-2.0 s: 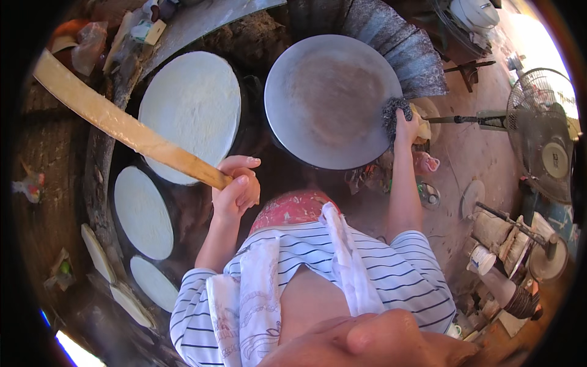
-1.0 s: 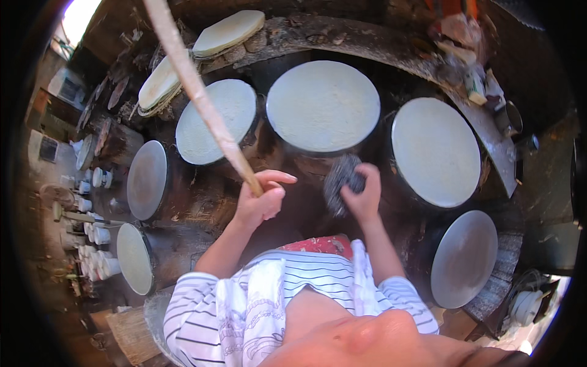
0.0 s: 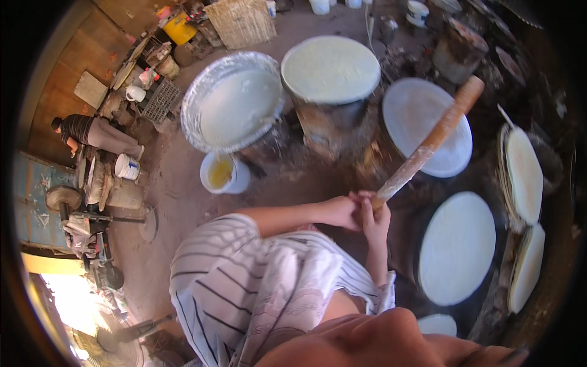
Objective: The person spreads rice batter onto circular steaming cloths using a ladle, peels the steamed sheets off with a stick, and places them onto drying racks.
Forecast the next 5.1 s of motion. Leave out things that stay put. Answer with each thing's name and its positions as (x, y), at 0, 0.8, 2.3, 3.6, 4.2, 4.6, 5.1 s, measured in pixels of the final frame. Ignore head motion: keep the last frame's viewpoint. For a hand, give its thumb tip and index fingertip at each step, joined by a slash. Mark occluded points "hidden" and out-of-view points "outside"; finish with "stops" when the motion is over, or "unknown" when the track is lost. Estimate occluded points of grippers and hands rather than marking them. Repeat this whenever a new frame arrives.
long flat wooden spreading stick: (426, 149) (266, 105) (223, 72) (228, 94) (351, 159) (416, 183) (434, 169)
metal ladle: hidden (228, 115) (196, 57) (192, 72) (386, 67) (425, 137) (441, 124)
left hand: (358, 226)/(359, 218) (227, 125)/(230, 122) (194, 58)/(188, 67) (190, 77)/(186, 80) (377, 62)/(364, 66) (422, 143)/(433, 139) (422, 125)/(437, 122)
right hand: (368, 199)/(364, 193) (281, 108)/(276, 103) (224, 82)/(230, 75) (230, 115)/(232, 111) (327, 196)/(341, 189) (389, 187)/(401, 188) (400, 180)/(413, 177)

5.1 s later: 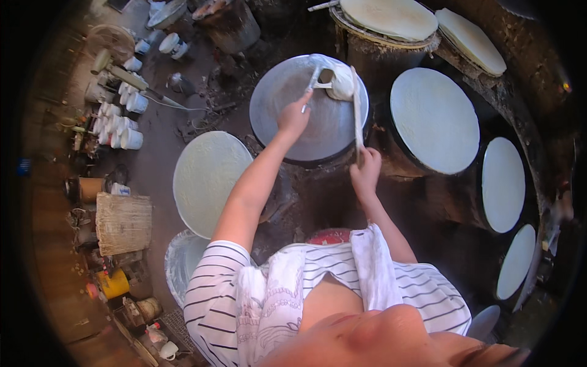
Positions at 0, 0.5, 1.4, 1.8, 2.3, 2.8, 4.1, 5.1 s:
long flat wooden spreading stick: (358, 119) (332, 83) (351, 91) (312, 92) (310, 97) (308, 79) (359, 134) (321, 163)
metal ladle: (311, 89) (289, 91) (265, 127) (282, 118) (256, 132) (256, 147) (265, 173) (211, 213)
left hand: (306, 111)/(308, 92) (293, 102)/(288, 86) (265, 136)/(269, 149) (279, 130)/(285, 138) (271, 143)/(255, 129) (272, 154)/(250, 149) (284, 195)/(266, 173) (217, 227)/(213, 203)
right hand: (357, 162)/(358, 147) (346, 129)/(344, 118) (369, 130)/(365, 118) (346, 112)/(336, 105) (356, 103)/(344, 97) (348, 91)/(337, 88) (379, 160)/(370, 150) (331, 201)/(329, 190)

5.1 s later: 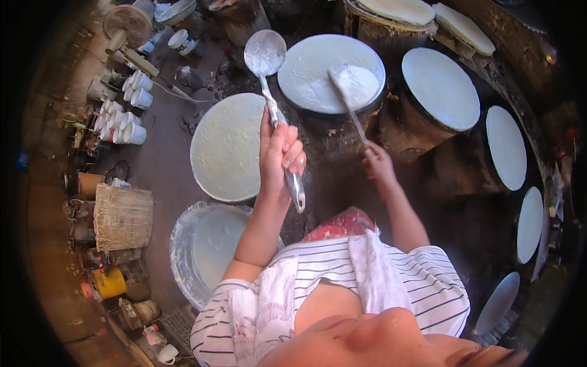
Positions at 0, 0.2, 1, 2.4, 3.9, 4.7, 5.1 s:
long flat wooden spreading stick: (353, 117) (372, 89) (384, 75) (384, 119) (476, 331) (491, 327) (498, 318)
metal ladle: (274, 110) (302, 88) (364, 45) (487, 63) (500, 318) (509, 302) (509, 296)
left hand: (280, 124)/(277, 102) (309, 106)/(304, 85) (365, 51)/(362, 44) (480, 55)/(481, 79) (500, 320)/(499, 322) (505, 307)/(509, 305) (506, 301)/(511, 297)
right hand: (363, 152)/(360, 144) (388, 121)/(385, 114) (402, 101)/(399, 97) (402, 157)/(400, 146) (466, 324)/(470, 328) (479, 326)/(482, 328) (488, 320)/(492, 320)

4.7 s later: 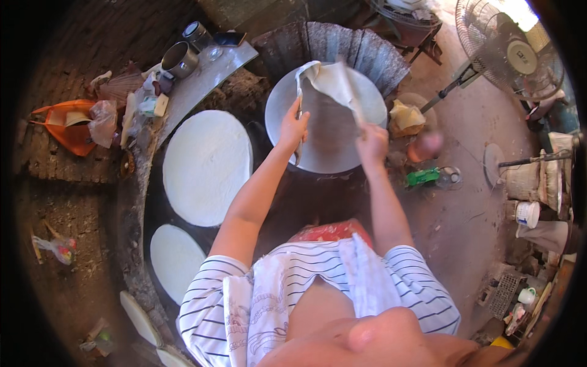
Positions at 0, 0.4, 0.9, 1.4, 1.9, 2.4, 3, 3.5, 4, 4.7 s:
long flat wooden spreading stick: (353, 103) (332, 99) (328, 93) (308, 104) (311, 119) (309, 108) (359, 120) (290, 169) (337, 169) (377, 157)
metal ladle: (299, 110) (292, 133) (296, 146) (293, 163) (322, 176) (336, 179) (312, 179) (263, 188) (257, 212) (327, 169)
left hand: (312, 116)/(302, 100) (304, 134)/(290, 119) (313, 152)/(295, 143) (316, 174)/(296, 163) (341, 205)/(325, 186) (349, 212)/(336, 191) (334, 205)/(316, 189) (284, 227)/(262, 198) (273, 253)/(254, 223) (350, 197)/(329, 169)
right hand: (366, 140)/(364, 129) (347, 123)/(342, 113) (361, 120)/(353, 111) (350, 121)/(340, 116) (358, 120)/(349, 118) (356, 111)/(347, 109) (392, 133)/(384, 127) (297, 182)/(296, 175) (336, 188)/(335, 176) (394, 190)/(387, 184)

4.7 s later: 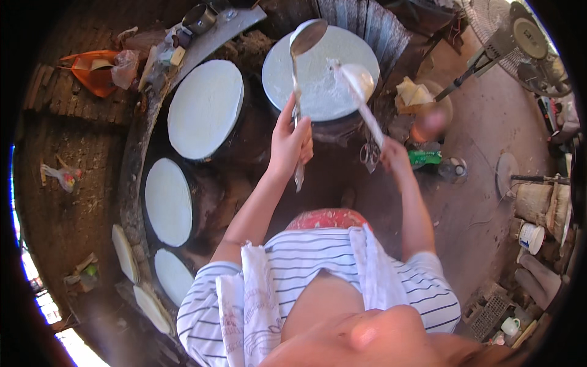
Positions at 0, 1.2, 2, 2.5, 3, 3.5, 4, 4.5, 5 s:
long flat wooden spreading stick: (365, 112) (335, 103) (298, 251) (272, 331) (228, 350) (232, 354) (214, 364) outside outside
metal ladle: (297, 101) (333, 117) (259, 361) outside outside outside outside hidden hidden
left hand: (308, 121)/(294, 97) (336, 112)/(337, 125) (296, 358)/(314, 353) (354, 366)/(357, 366) outside outside outside outside outside
right hand: (379, 148)/(374, 142) (355, 146)/(352, 136) (339, 223)/(326, 224) (280, 310)/(274, 312) (248, 356)/(250, 353) (251, 359)/(254, 358) (236, 364)/(235, 363) (225, 366)/(222, 365) outside

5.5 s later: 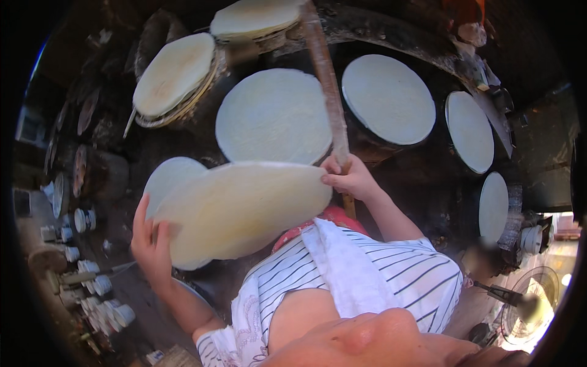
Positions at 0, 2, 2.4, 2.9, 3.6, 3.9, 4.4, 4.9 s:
long flat wooden spreading stick: (330, 101) (354, 36) (382, 28) outside (204, 32) (217, 43) (247, 348) (252, 351)
round white rice sheet: (240, 209) (302, 112) (319, 131) (184, 98) (176, 75) stops
round white rice sheet: (273, 117) (305, 114) (323, 131) (181, 99) (176, 75) stops
left hand: (165, 226)/(146, 200) (285, 132)/(285, 115) (309, 165)/(309, 144) (123, 88)/(122, 88) (158, 155)/(153, 145) (212, 297)/(204, 294) (283, 337)/(284, 344) (272, 357)/(268, 355)
right hand: (321, 182)/(337, 174) (349, 82)/(357, 75) (372, 86)/(380, 75) (219, 19)/(231, 14) (217, 59)/(208, 58) (244, 74)/(243, 78) (250, 337)/(246, 340) (256, 343)/(252, 343)

